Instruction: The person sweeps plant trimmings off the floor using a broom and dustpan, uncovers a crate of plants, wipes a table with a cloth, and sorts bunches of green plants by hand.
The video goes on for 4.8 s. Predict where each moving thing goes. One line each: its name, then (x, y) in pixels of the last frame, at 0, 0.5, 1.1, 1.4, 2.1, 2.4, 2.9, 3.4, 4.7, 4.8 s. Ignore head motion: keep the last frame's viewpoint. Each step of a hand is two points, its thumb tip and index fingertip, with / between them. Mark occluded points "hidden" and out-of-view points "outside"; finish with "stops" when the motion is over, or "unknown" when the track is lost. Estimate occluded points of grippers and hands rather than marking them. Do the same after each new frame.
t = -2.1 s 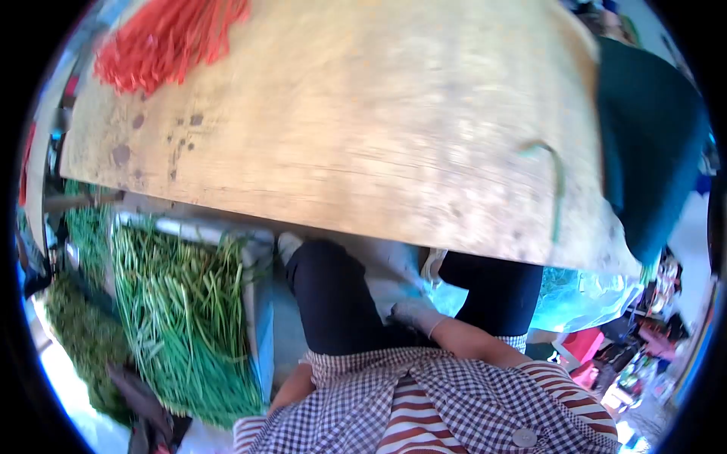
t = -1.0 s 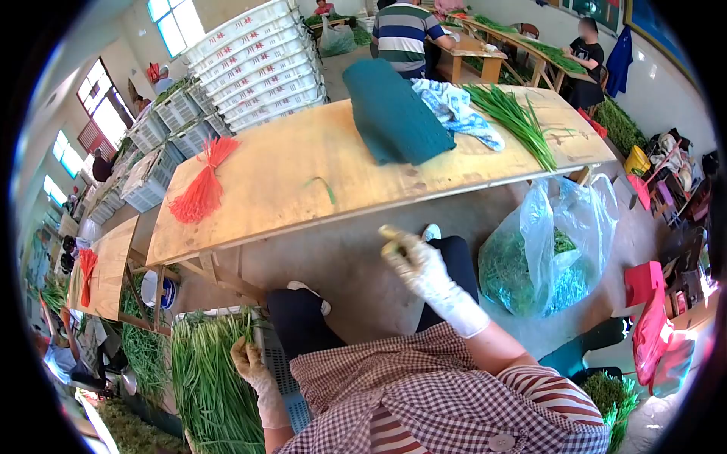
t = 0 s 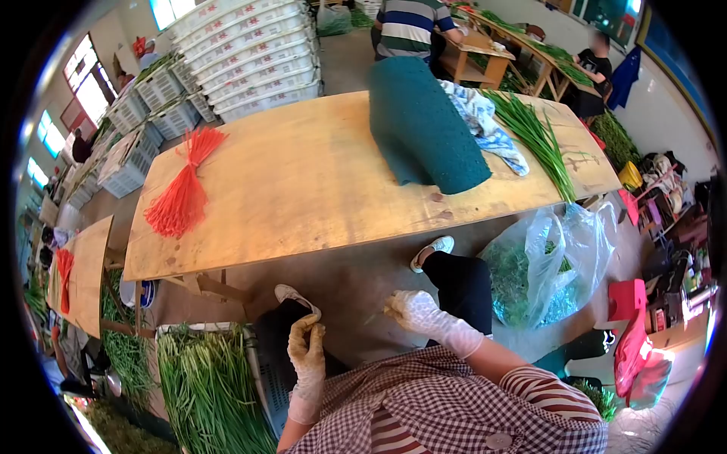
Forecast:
dark teal mat: (423, 125) (423, 125) (423, 125) (423, 125) (359, 137) (344, 100) (140, 142) (321, 373) (311, 383) (311, 383)
blue and white towel: (483, 123) (483, 123) (483, 123) (483, 123) (483, 123) (483, 123) (483, 123) (483, 123) (467, 177) (472, 223)
left hand: (319, 328)/(316, 319) (344, 321)/(343, 310) (375, 311)/(376, 300) (398, 270)/(382, 247) (359, 63)/(317, 39) (326, 70)/(300, 42) unknown
right hand: (389, 312)/(392, 309) (572, 187)/(571, 183) (571, 175)/(575, 172) (501, 171)/(504, 131) (390, 50)/(382, 43) (355, 16)/outside outside (395, 355)/(377, 355) unknown

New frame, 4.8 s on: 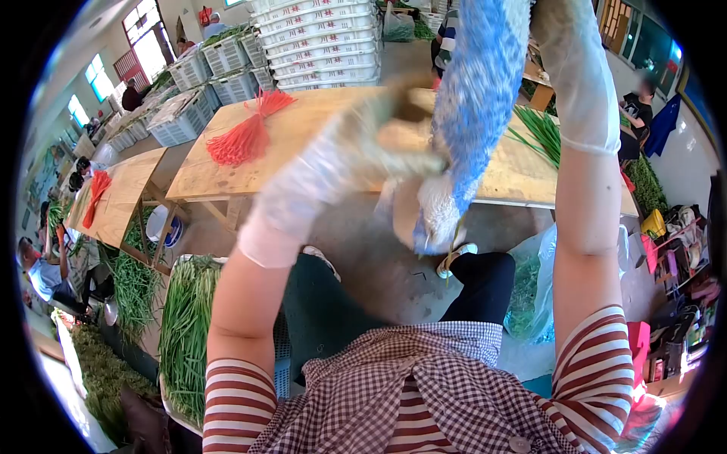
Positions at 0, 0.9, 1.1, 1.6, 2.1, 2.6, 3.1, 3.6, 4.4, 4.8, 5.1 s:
blue and white towel: (471, 119) (373, 255) (374, 261) (482, 220) (461, 301) stops
single red tie string: hidden hidden hidden hidden hidden hidden hidden hidden (362, 180) (384, 126) (385, 138)
left hand: (436, 161)/(429, 83) (356, 219)/(357, 197) (330, 227)/(330, 217) (383, 228)/(410, 209) (427, 296)/(439, 284) (430, 232)/(438, 215) (265, 154)/(261, 148) (261, 150)/(258, 147) (307, 179)/(301, 176) (436, 192)/(437, 177) (428, 200)/(432, 182)
right hand: outside (429, 242)/(433, 224) (431, 255)/(436, 248) (582, 231)/(585, 223) (504, 330)/(505, 319) (580, 178)/(592, 173) (536, 154)/(547, 137) (312, 134)/(303, 115) (392, 132)/(383, 120) (427, 156)/(424, 160) (460, 139)/(459, 141)

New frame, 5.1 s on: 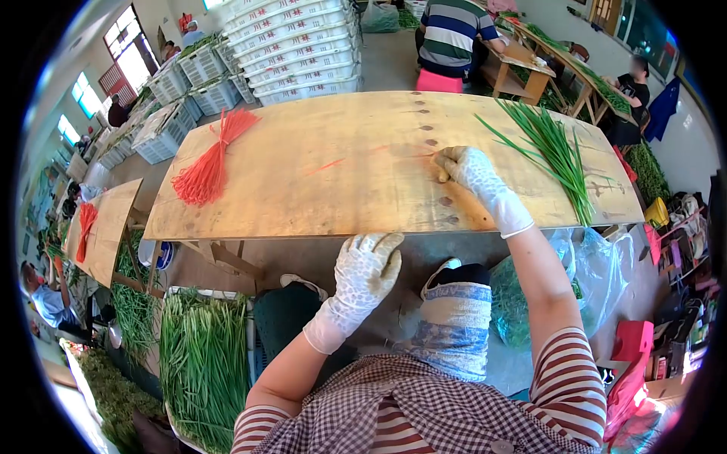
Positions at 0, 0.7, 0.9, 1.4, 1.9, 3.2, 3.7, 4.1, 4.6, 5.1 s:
single red tie string: (358, 155) (425, 157) (423, 173) (423, 173) (423, 173) (436, 168) (482, 184) (439, 179) (384, 174) (384, 174)
small bunch of trimmed chives: (559, 157) (559, 157) (557, 155) (551, 82) (273, 185) (438, 46) (424, 138) (420, 149) stops
left hand: (395, 253)/(399, 234) (367, 175)/(369, 170) (367, 186)/(370, 176) (330, 228)/(329, 210) (296, 204)/(306, 197) (387, 191)/(385, 182) (402, 181)/(401, 177) (388, 191)/(385, 177) (324, 335)/(319, 322) (208, 360)/(171, 356)
right hand: (439, 161)/(440, 162) (542, 170)/(564, 147) (573, 198)/(592, 186) (555, 108)/(560, 108) (302, 231)/(305, 212) (414, 81)/(419, 62) (425, 185)/(454, 158) (452, 179)/(460, 168) (479, 196)/(479, 178) (228, 354)/(220, 341)

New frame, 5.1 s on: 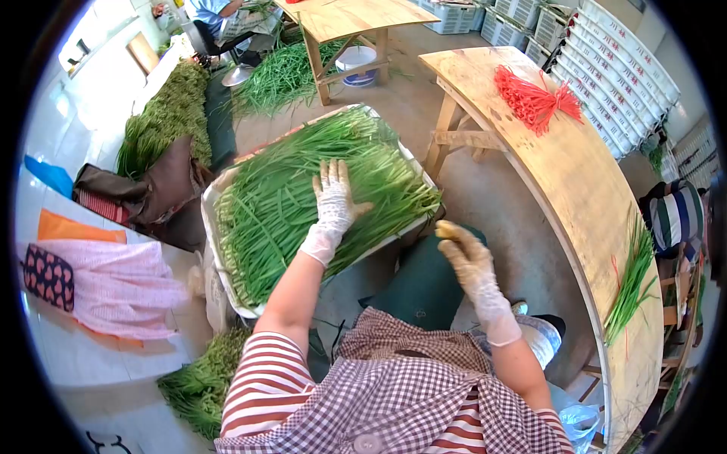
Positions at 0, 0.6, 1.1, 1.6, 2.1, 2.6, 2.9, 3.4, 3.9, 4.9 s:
thick bunch of leafy chives: hidden (364, 170) (364, 175) (360, 174) (360, 183) (341, 197) (338, 204) (351, 146) (405, 42) (573, 181)
left hand: (365, 202)/(339, 160) (359, 197)/(344, 162) (367, 186)/(357, 145) (363, 177)/(365, 160) (373, 159)/(377, 153) (378, 153)/(385, 145) (395, 184)/(412, 168) (378, 160)/(380, 157) (272, 100)/(268, 85) (490, 249)/(496, 246)
right hand: (445, 245)/(446, 226) (376, 173)/(387, 167) (368, 173)/(389, 169) (358, 163)/(367, 151) (359, 174)/(366, 169) (338, 186)/(345, 175) (334, 195)/(340, 185) (368, 120)/(375, 114) (492, 7)/(507, 7) (557, 237)/(571, 229)

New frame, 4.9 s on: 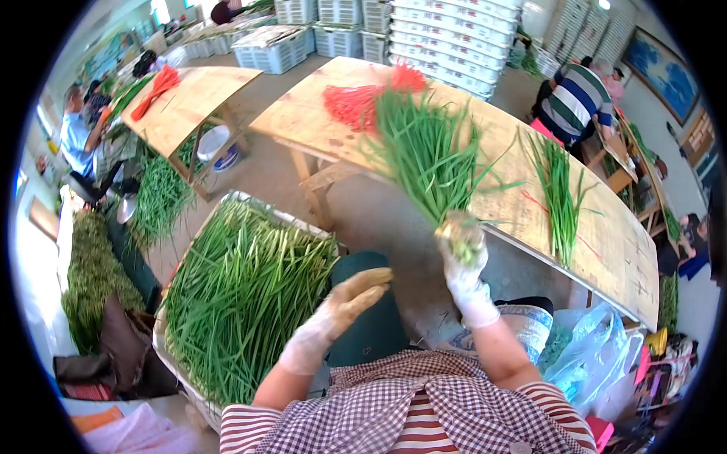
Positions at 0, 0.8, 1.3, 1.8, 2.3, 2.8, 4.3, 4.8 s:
thick bunch of leafy chives: (432, 165) (549, 91) (513, 54) (408, 220) (469, 265) (440, 256) (409, 233) (412, 245)
left hand: (376, 288)/(388, 274) (572, 107)/(558, 88) (552, 81)/(531, 52) (448, 290)/(447, 247) (421, 226)/(429, 222) (386, 214)/(396, 228) (340, 188)/(355, 199) (351, 206)/(367, 214)
right hand: (445, 225)/(454, 211) (583, 237)/(611, 194) (483, 105)/(490, 80) (452, 284)/(457, 249) (507, 296)/(504, 275) (509, 288)/(506, 278) (542, 299)/(539, 293) (513, 267)/(504, 259)

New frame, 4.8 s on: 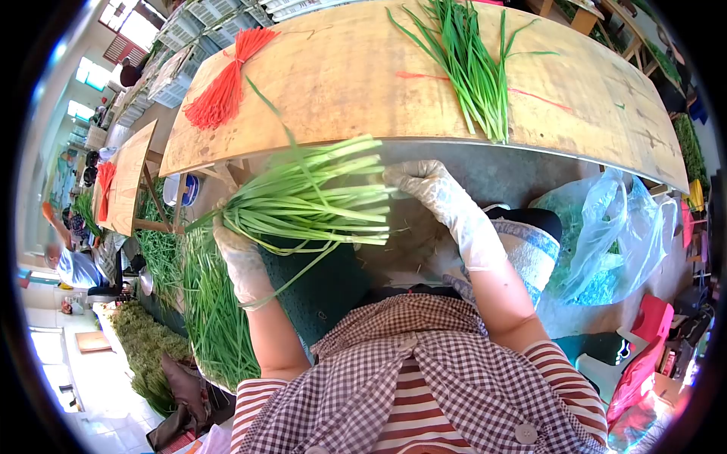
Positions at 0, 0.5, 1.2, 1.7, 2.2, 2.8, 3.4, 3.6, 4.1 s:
thick bunch of leafy chives: (298, 202) (309, 209) (288, 229) (267, 235) (270, 240) (270, 237) (307, 212) (305, 218) (261, 184)
left hand: (218, 205)/(231, 204) (225, 199)/(238, 197) (189, 214)/(206, 224) (181, 238)/(198, 243) (177, 254)/(195, 253) (176, 224)/(186, 232) (213, 209)/(222, 213) (215, 208)/(224, 212) (192, 226)/(199, 215)
right hand: (392, 182)/(383, 174) (373, 200)/(366, 189) (429, 199)/(419, 184) (450, 193)/(451, 189) (384, 249)/(382, 248) (443, 227)/(436, 227) (387, 211)/(380, 171) (381, 206)/(374, 186) (419, 188)/(416, 185)

